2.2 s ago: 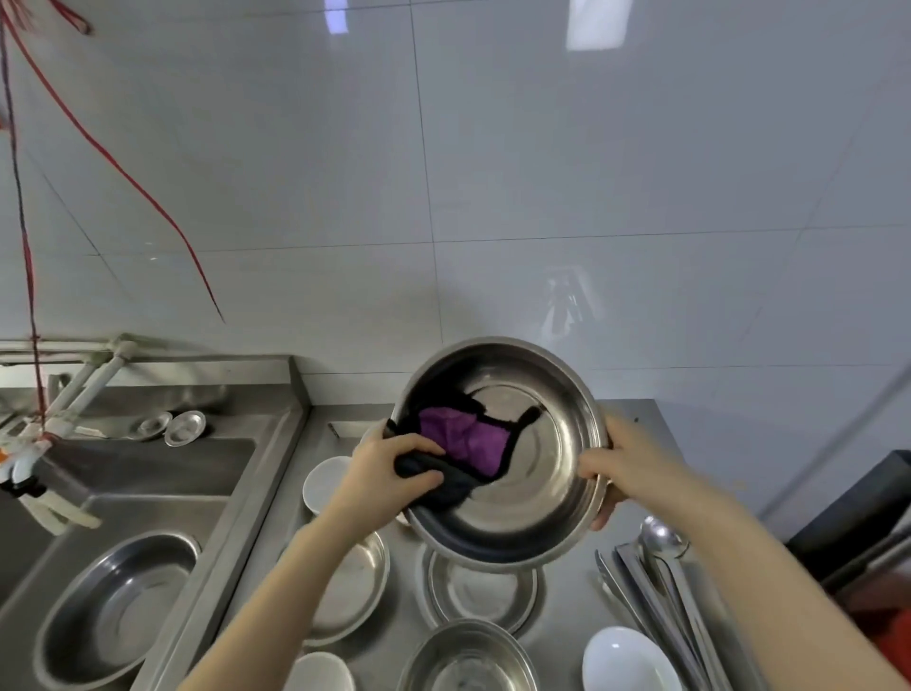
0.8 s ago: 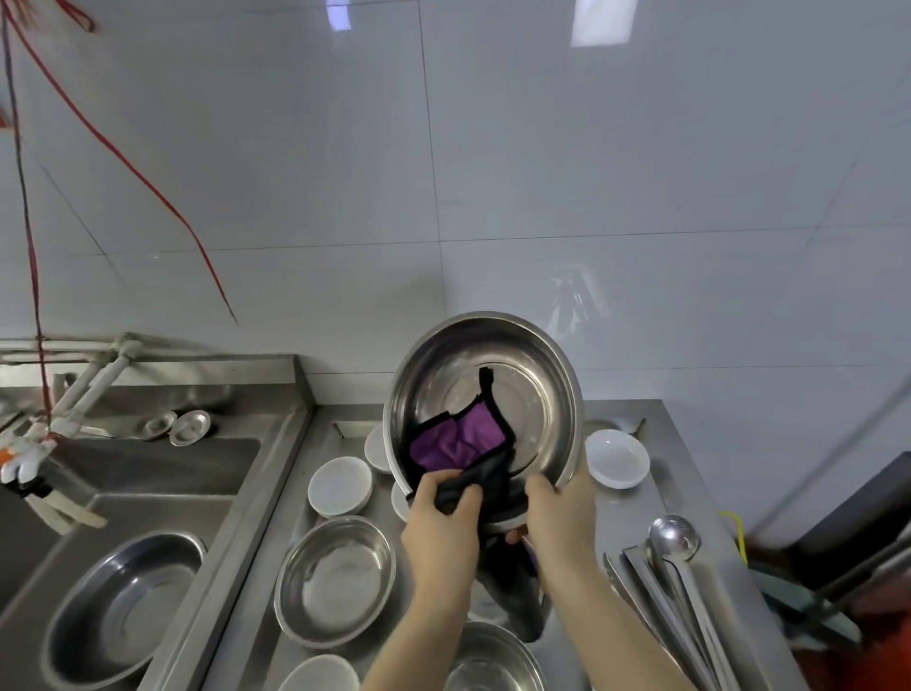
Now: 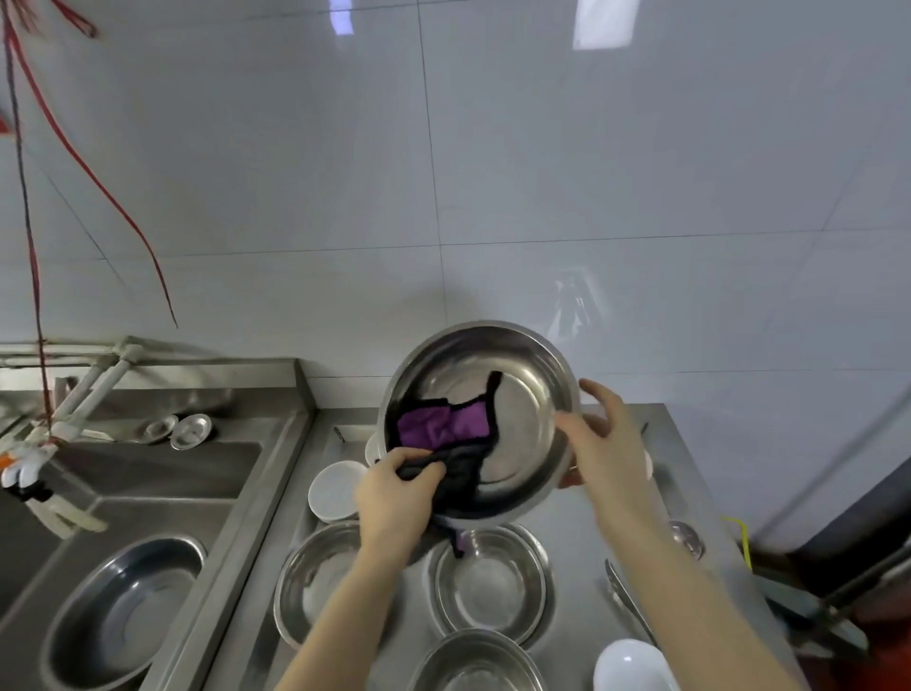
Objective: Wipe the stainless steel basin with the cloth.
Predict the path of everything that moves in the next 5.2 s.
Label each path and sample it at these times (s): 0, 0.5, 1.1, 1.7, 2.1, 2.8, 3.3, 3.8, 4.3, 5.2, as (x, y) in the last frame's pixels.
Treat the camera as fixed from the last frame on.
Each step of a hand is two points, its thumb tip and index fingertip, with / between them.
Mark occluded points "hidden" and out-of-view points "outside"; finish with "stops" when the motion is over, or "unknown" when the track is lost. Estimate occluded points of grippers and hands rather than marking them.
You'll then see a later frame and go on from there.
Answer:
stainless steel basin: (480, 423) (490, 427) (501, 430) (525, 455) (487, 419) (510, 462) (503, 446) (513, 490) (483, 436) (479, 436)
dark gray and purple cloth: (450, 439) (461, 450) (471, 458) (478, 449) (464, 445) (466, 438) (484, 481) (476, 453) (461, 467) (459, 473)
left hand: (439, 462)/(437, 455) (463, 481)/(457, 474) (476, 481)/(468, 472) (465, 466)/(463, 449) (468, 467)/(460, 464) (447, 451)/(447, 433) (494, 504)/(487, 495) (449, 468)/(454, 452) (463, 487)/(456, 480) (467, 493)/(455, 486)
right hand: (552, 418)/(571, 381) (557, 486)/(548, 454) (566, 466)/(557, 439) (609, 469)/(599, 448) (514, 454)/(537, 421) (587, 478)/(568, 452) (561, 488)/(553, 462) (587, 478)/(578, 468) (535, 495)/(532, 454) (529, 500)/(524, 460)

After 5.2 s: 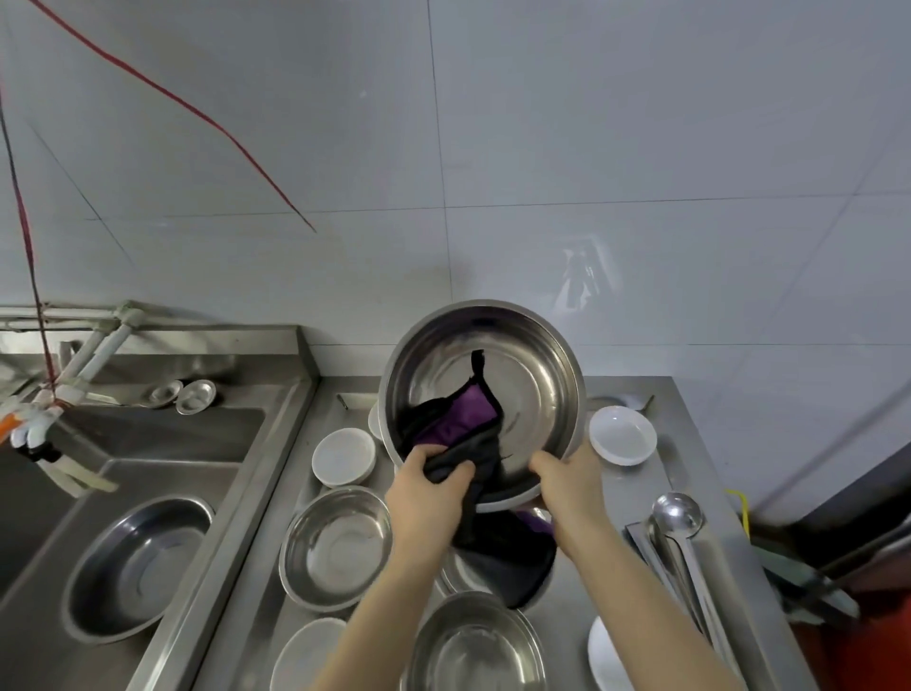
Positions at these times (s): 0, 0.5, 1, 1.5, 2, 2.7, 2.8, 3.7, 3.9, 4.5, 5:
stainless steel basin: (481, 405) (502, 457) (485, 430) (477, 452) (511, 435) (504, 445) (505, 436) (507, 410) (521, 441) (518, 436) (534, 447)
dark gray and purple cloth: (460, 442) (461, 412) (434, 413) (376, 385) (476, 409) (506, 437) (513, 429) (507, 433) (449, 438) (486, 412) (456, 412)
left hand: (468, 461)/(456, 454) (437, 431)/(435, 409) (413, 417)/(413, 411) (339, 374)/(337, 371) (447, 403)/(452, 356) (493, 398)/(504, 360) (512, 411)/(514, 363) (492, 407)/(490, 363) (428, 369)/(446, 356) (562, 440)/(569, 398) (441, 357)/(461, 338)
right hand: (531, 470)/(527, 430) (578, 447)/(561, 432) (520, 523)/(501, 506) (498, 497)/(499, 496) (519, 405)/(505, 435) (523, 381)/(499, 420) (530, 371)/(500, 394) (579, 353)/(546, 376) (584, 377)/(553, 398) (578, 375)/(536, 392) (629, 393)/(585, 399)

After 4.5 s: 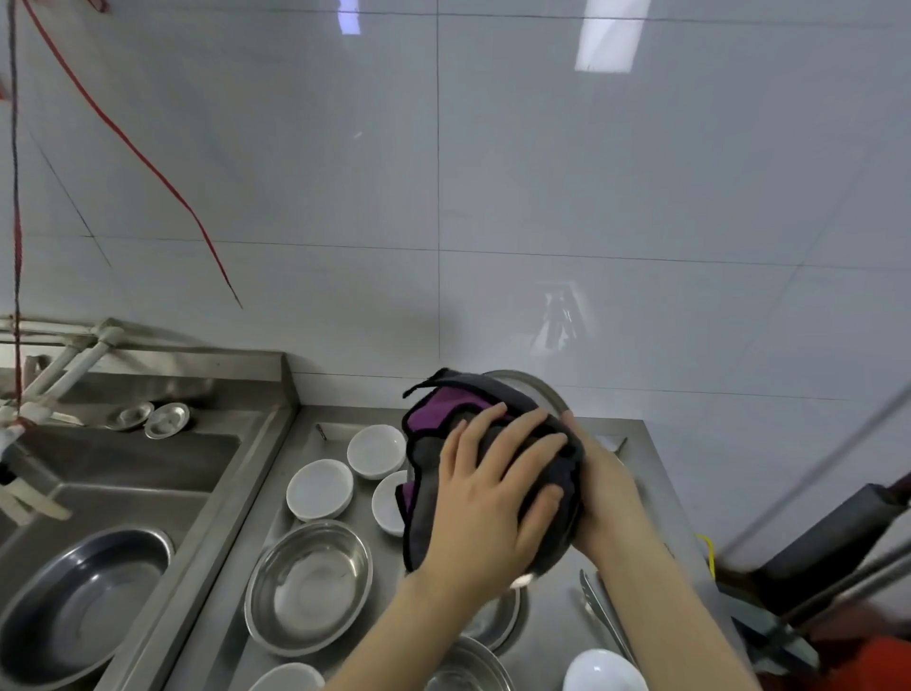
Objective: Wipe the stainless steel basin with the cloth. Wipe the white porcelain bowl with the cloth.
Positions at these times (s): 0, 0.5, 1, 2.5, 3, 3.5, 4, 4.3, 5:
stainless steel basin: (510, 473) (522, 484) (525, 426) (486, 481) (510, 469) (507, 475) (487, 480) (481, 472) (481, 472)
dark gray and purple cloth: (477, 449) (447, 447) (482, 465) (485, 477) (496, 514) (430, 519) (451, 512) (485, 517) (546, 514)
left hand: (548, 478)/(555, 438) (436, 393)/(454, 376) (455, 454)/(433, 402) (487, 453)/(488, 406) (487, 488)/(475, 457) (400, 480)/(414, 477) (421, 476)/(439, 474) (461, 475)/(475, 479) (523, 474)/(529, 474)
right hand: (563, 416)/(523, 431) (609, 436)/(568, 440) (624, 375)/(581, 379) (520, 435)/(485, 455) (554, 413)/(533, 441) (500, 517)/(493, 513) (506, 533)/(490, 516) (554, 507)/(554, 487) (616, 488)/(616, 491)

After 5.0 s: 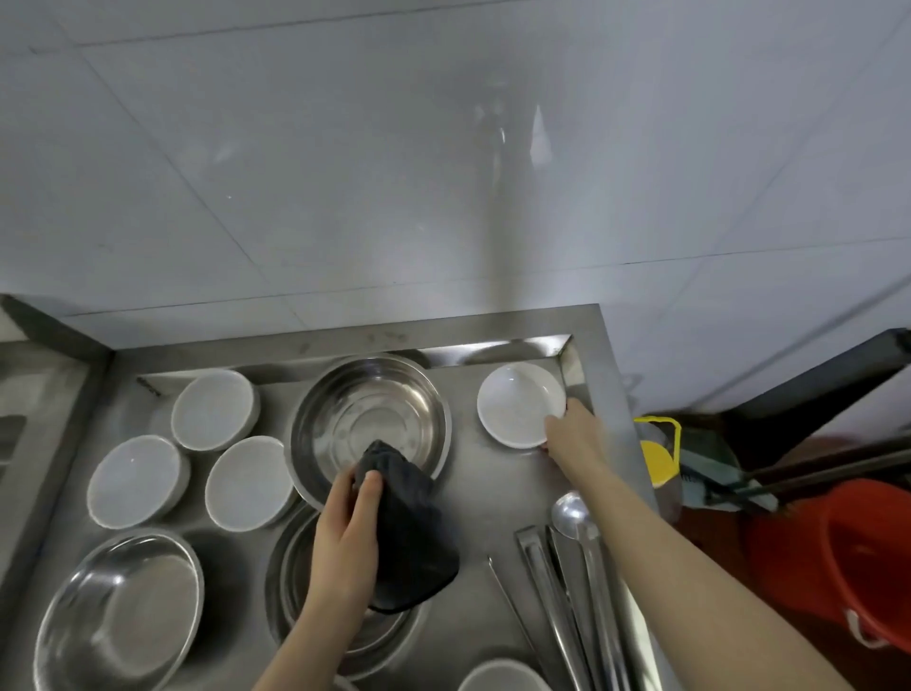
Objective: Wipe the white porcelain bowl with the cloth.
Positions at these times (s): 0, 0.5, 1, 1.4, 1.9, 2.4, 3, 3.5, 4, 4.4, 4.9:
dark gray and purple cloth: (407, 530) (409, 561) outside outside (297, 625) outside outside outside outside outside outside
white porcelain bowl: (520, 405) (478, 499) (436, 531) (409, 539) (366, 649) (479, 556) (526, 609) outside outside (543, 651) (583, 644)
left hand: (371, 470)/(386, 463) (403, 521)/(378, 478) (436, 689)/(457, 570) outside/(286, 625) (297, 670)/(334, 601) (489, 680)/(437, 588) outside/(496, 644) outside outside outside outside/(527, 618)
right hand: (547, 421)/(550, 418) (524, 526)/(519, 487) (492, 600)/(500, 545) (415, 630)/(434, 591) outside/(377, 676) (553, 641)/(538, 647) outside/(630, 615) outside outside outside outside/(637, 614)

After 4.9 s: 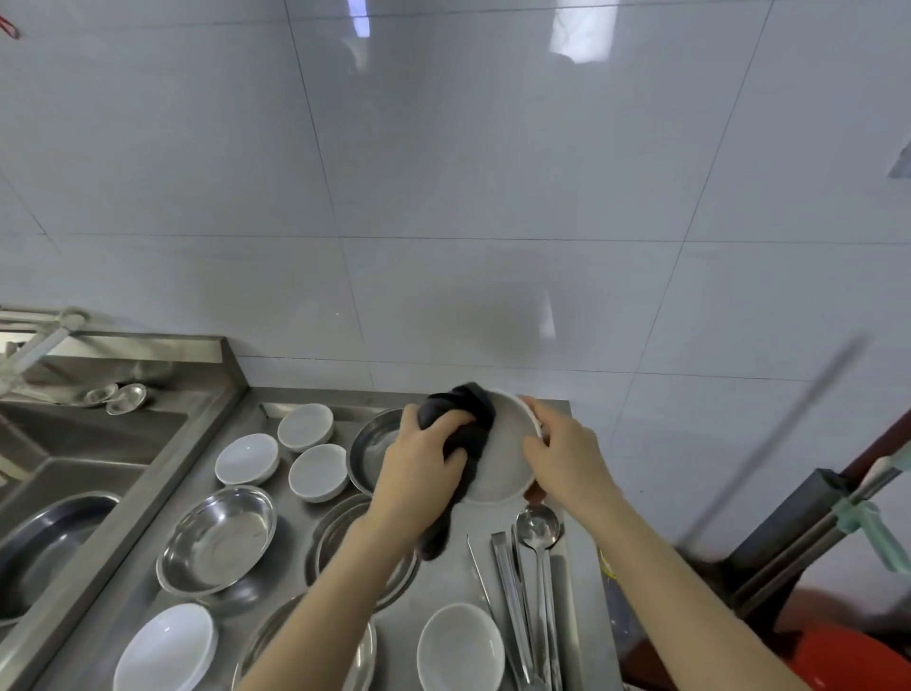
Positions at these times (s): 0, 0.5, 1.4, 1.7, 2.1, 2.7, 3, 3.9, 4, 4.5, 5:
dark gray and purple cloth: (461, 445) (463, 468) (452, 439) (465, 457) (455, 474) (459, 452) (459, 472) (454, 458) (453, 466) (461, 469) (456, 480)
white porcelain bowl: (494, 446) (502, 474) (484, 428) (497, 450) (468, 418) (491, 436) (494, 461) (486, 445) (468, 421) (496, 468) (491, 473)
left hand: (455, 445)/(472, 410) (456, 477)/(484, 446) (452, 442)/(456, 408) (467, 464)/(479, 425) (448, 453)/(452, 420) (459, 446)/(458, 407) (462, 477)/(474, 441) (450, 458)/(467, 425) (447, 454)/(450, 420) (457, 474)/(479, 441) (452, 488)/(471, 454)
right hand: (539, 437)/(503, 397) (535, 443)/(477, 424) (526, 436)/(503, 382) (539, 440)/(497, 407) (479, 446)/(492, 417) (531, 448)/(501, 408) (541, 463)/(504, 427) (518, 428)/(501, 391) (490, 433)/(499, 401) (530, 437)/(494, 424) (530, 459)/(510, 453)

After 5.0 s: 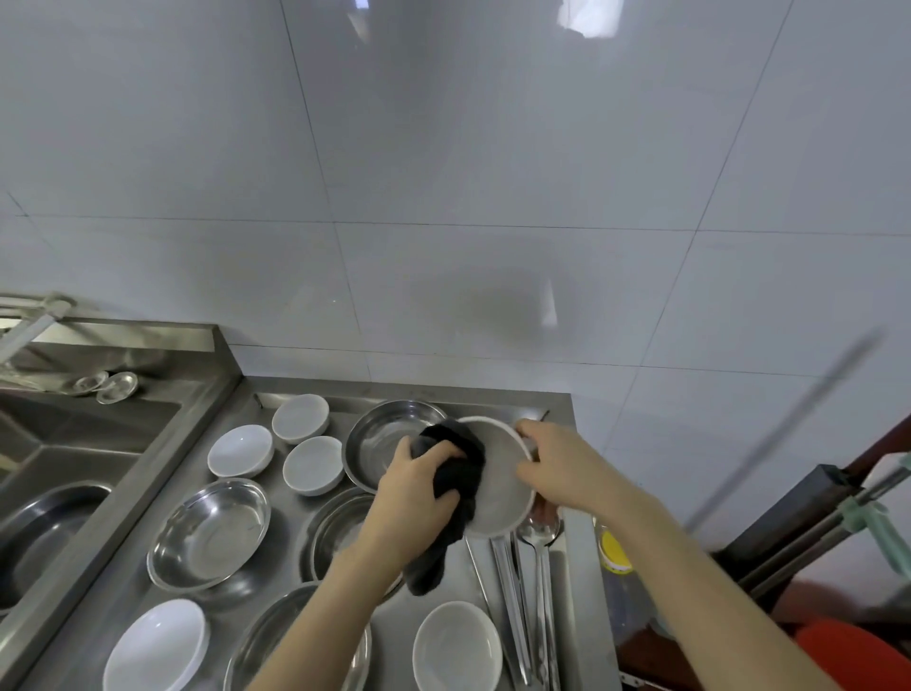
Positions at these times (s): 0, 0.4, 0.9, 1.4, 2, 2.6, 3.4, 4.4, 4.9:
dark gray and purple cloth: (454, 482) (425, 477) (384, 439) (434, 433) (432, 445) (463, 455) (465, 456) (425, 449) (451, 439)
white porcelain bowl: (491, 476) (466, 445) (487, 440) (490, 423) (472, 455) (490, 397) (486, 428) (465, 430) (474, 450)
left hand: (449, 491)/(470, 455) (428, 472)/(450, 444) (401, 448)/(358, 384) (421, 391)/(414, 347) (426, 395)/(436, 364) (449, 428)/(427, 373) (454, 410)/(472, 374) (409, 419)/(409, 392) (442, 417)/(456, 388)
right hand: (532, 462)/(511, 455) (473, 489)/(467, 451) (478, 480)/(501, 479) (458, 454)/(459, 473) (464, 475)/(478, 505) (522, 383)/(484, 384) (487, 440)/(468, 433) (494, 411)/(469, 409) (467, 430)/(451, 430)

